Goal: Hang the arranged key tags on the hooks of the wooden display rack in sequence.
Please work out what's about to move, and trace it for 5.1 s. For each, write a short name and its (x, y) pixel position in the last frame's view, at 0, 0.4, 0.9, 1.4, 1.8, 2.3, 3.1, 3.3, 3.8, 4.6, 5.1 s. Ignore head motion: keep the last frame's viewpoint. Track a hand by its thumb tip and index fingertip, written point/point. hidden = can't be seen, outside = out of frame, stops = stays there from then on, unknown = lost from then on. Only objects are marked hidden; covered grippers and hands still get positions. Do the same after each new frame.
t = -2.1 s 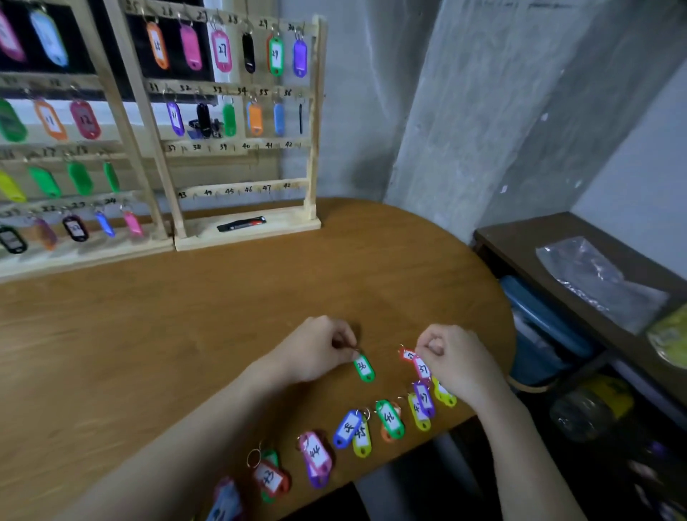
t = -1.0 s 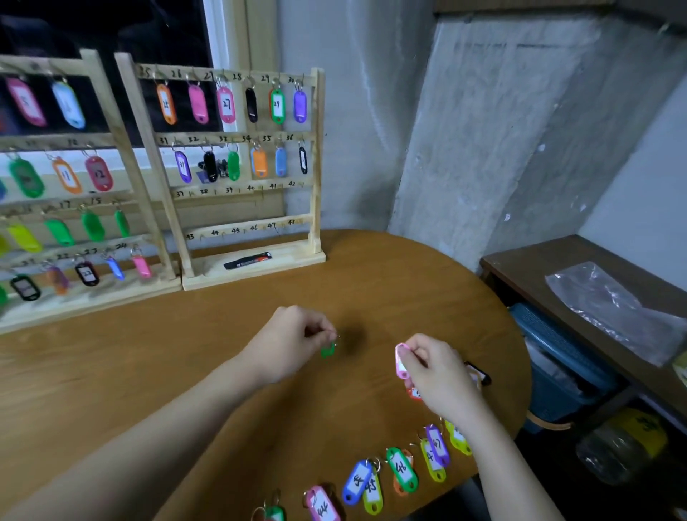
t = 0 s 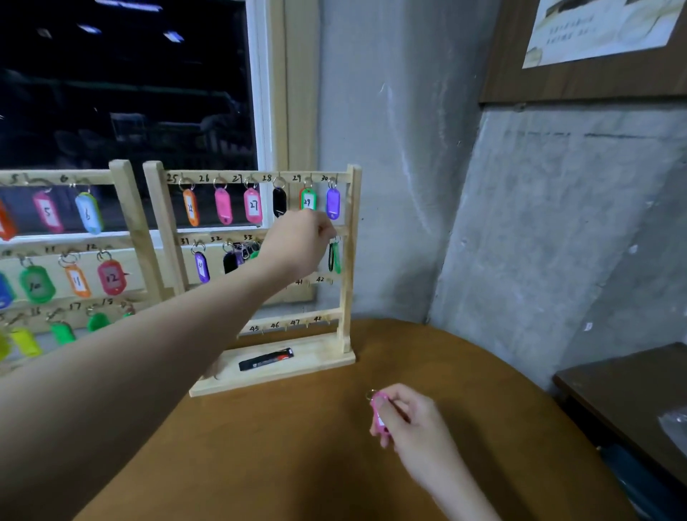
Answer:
pink key tag 37: (380, 413) (375, 417) (356, 404) (253, 343) (201, 312) (211, 327) (213, 320) (216, 319) (210, 312) stops
left hand: (326, 229)/(323, 246) (324, 229)/(316, 247) (306, 249)/(311, 252) (162, 360)/(175, 361) (137, 491)/(149, 491) (133, 482)/(142, 485) (134, 484)/(143, 488) (134, 485)/(145, 484) (155, 501)/(160, 492) outside outside
right hand: (378, 400)/(372, 416) (370, 401)/(364, 418) (353, 390)/(348, 407) (251, 332)/(242, 341) (199, 301)/(195, 315) (208, 317)/(201, 326) (208, 311)/(205, 325) (215, 327)/(207, 342) (283, 426)/(268, 447) outside outside

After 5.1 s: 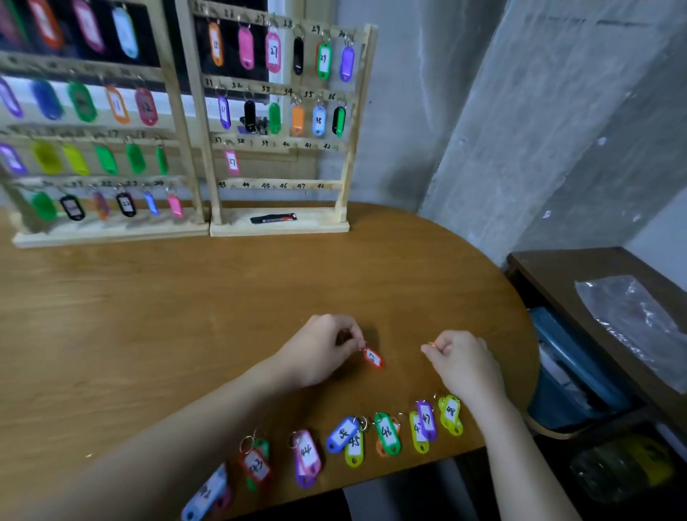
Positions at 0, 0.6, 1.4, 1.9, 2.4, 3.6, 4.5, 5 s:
red key tag 37: (372, 357) (250, 247) (226, 158) (226, 156) (229, 162) stops
orange key tag 38: (434, 345) (314, 255) (259, 163) (251, 156) (253, 161) stops
orange key tag 39: hidden (470, 366) hidden hidden hidden (473, 371) (477, 366) (498, 372)
left hand: (358, 340)/(361, 347) (244, 229)/(248, 238) (215, 134)/(221, 148) (217, 130)/(222, 142) (209, 149)/(216, 161) (393, 337)/(401, 344) (444, 359)/(448, 341) (446, 350)/(447, 351)
right hand: (425, 341)/(436, 361) (311, 236)/(303, 245) (262, 151)/(255, 160) (257, 141)/(252, 152) (258, 161)/(254, 175) (486, 363)/(479, 379) (471, 367)/(477, 378) (492, 371)/(486, 383)

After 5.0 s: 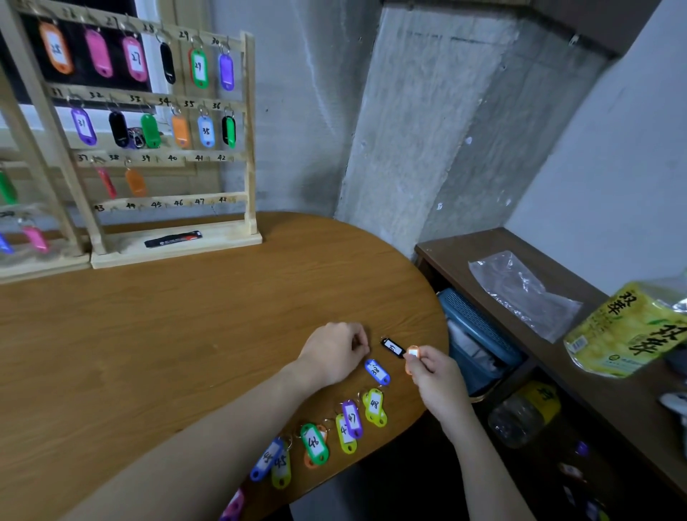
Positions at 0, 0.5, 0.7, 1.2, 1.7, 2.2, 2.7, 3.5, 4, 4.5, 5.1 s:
blue key tag 38: (377, 372) (379, 374) (378, 370) (379, 367) (328, 329) (144, 233) (135, 175) stops
orange key tag 39: (412, 358) (420, 356) (420, 353) (417, 353) (395, 333) (243, 251) (190, 186) (168, 177) (183, 188) (160, 178) (160, 178)
left hand: (366, 346)/(368, 347) (375, 365)/(370, 354) (375, 353)/(370, 353) (382, 355)/(373, 348) (324, 311)/(327, 319) (140, 214)/(142, 226) (113, 145)/(122, 166) (116, 177)/(111, 196) (137, 222)/(134, 237) (251, 296)/(252, 302) (281, 329)/(280, 302)
right hand: (409, 358)/(405, 370) (417, 353)/(409, 354) (419, 356)/(409, 357) (416, 357)/(407, 365) (395, 334)/(384, 340) (237, 253)/(223, 253) (177, 172)/(166, 180) (159, 166)/(153, 176) (189, 189)/(184, 205) (344, 280)/(343, 299) (382, 339)/(388, 346)

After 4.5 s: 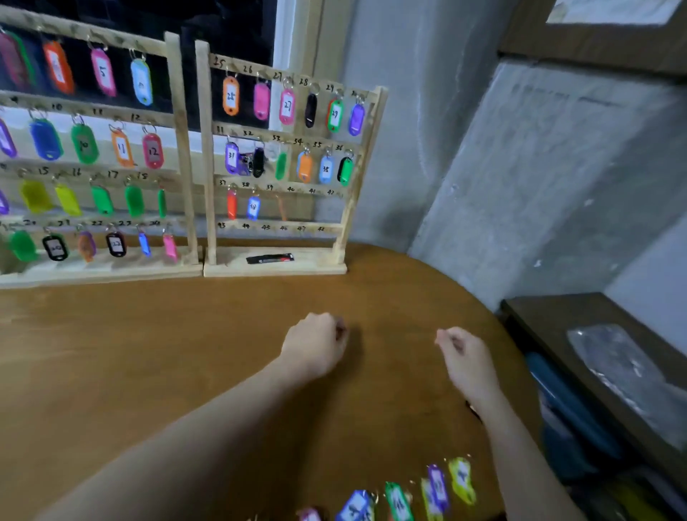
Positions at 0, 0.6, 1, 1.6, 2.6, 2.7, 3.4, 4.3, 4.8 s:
black key tag: (472, 409) (480, 407) (402, 323) (287, 212) (281, 208) stops
green key tag 40: hidden hidden hidden hidden hidden outside outside outside (118, 482)
light blue key tag 40: hidden hidden hidden hidden hidden outside outside outside (194, 454)
left hand: (345, 333)/(344, 337) (370, 371)/(368, 342) (296, 351)/(296, 319) (206, 307)/(207, 281) (170, 324)/(169, 307) (146, 337)/(145, 323) outside outside (94, 469)/(91, 488)
right hand: (441, 333)/(437, 353) (472, 403)/(477, 413) (397, 323)/(384, 334) (287, 207)/(275, 210) (257, 260)/(247, 272) (237, 289)/(226, 305) outside outside (181, 460)/(155, 475)

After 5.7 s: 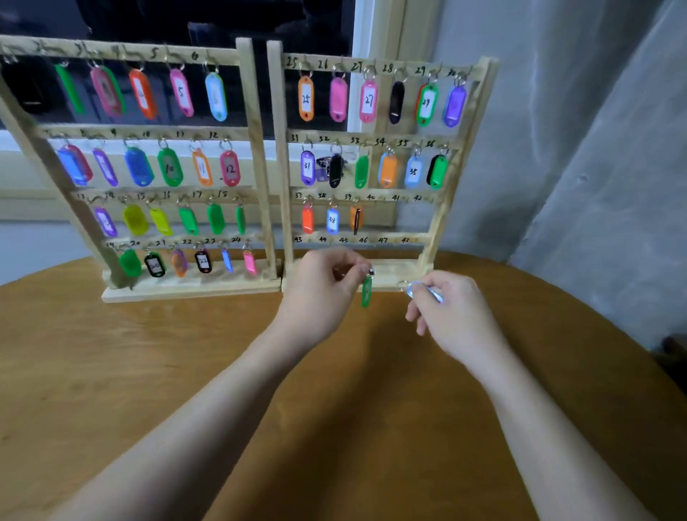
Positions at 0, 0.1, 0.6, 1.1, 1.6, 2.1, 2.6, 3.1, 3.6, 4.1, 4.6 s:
green key tag 40: (367, 290) (375, 259) (382, 216) (380, 218) stops
light blue key tag 40: (427, 292) (426, 272) (414, 213) (402, 211) (386, 223) (381, 220) stops
yellow key tag 41: outside outside outside outside outside outside outside outside outside outside (318, 454)
yellow key tag 41: outside outside outside outside outside outside outside outside outside outside (359, 424)
left hand: (362, 264)/(368, 275) (371, 235)/(374, 245) (378, 188)/(381, 199) (370, 195)/(374, 211) (351, 230)/(351, 244) (258, 409)/(257, 425) outside outside outside outside (294, 434)/(295, 441)
right hand: (417, 284)/(410, 309) (417, 267)/(408, 282) (411, 209)/(402, 216) (396, 203)/(389, 212) (390, 232)/(384, 246) (343, 404)/(347, 426) outside outside outside outside (370, 419)/(366, 431)

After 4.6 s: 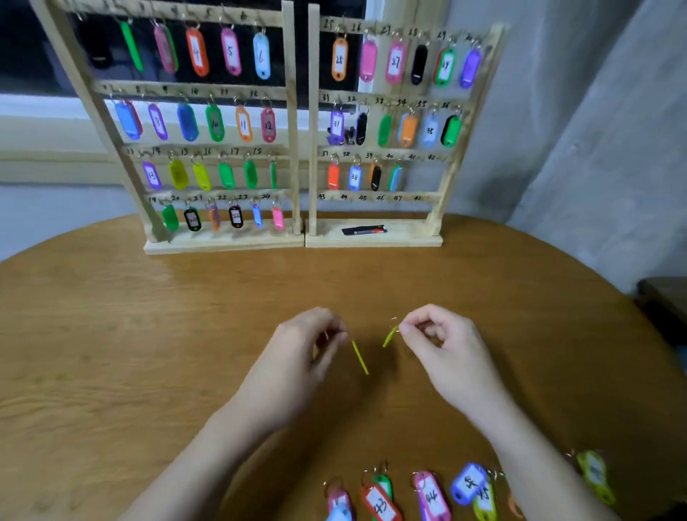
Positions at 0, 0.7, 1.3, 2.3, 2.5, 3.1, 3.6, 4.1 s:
yellow key tag 41: (360, 357) (416, 194) (419, 172) (414, 177) stops
yellow key tag 41: (391, 335) (436, 196) (434, 176) (417, 176) stops
left hand: (343, 337)/(344, 341) (413, 172)/(413, 178) (416, 149)/(412, 167) (394, 206)/(394, 217) (387, 255)/(388, 265) (319, 447)/(321, 457) outside/(353, 491) (317, 464)/(320, 468)
right hand: (402, 327)/(400, 334) (438, 182)/(435, 183) (436, 160)/(430, 163) (439, 214)/(434, 213) (436, 249)/(430, 252) (365, 470)/(368, 486) (365, 508)/(365, 511) (333, 490)/(348, 497)

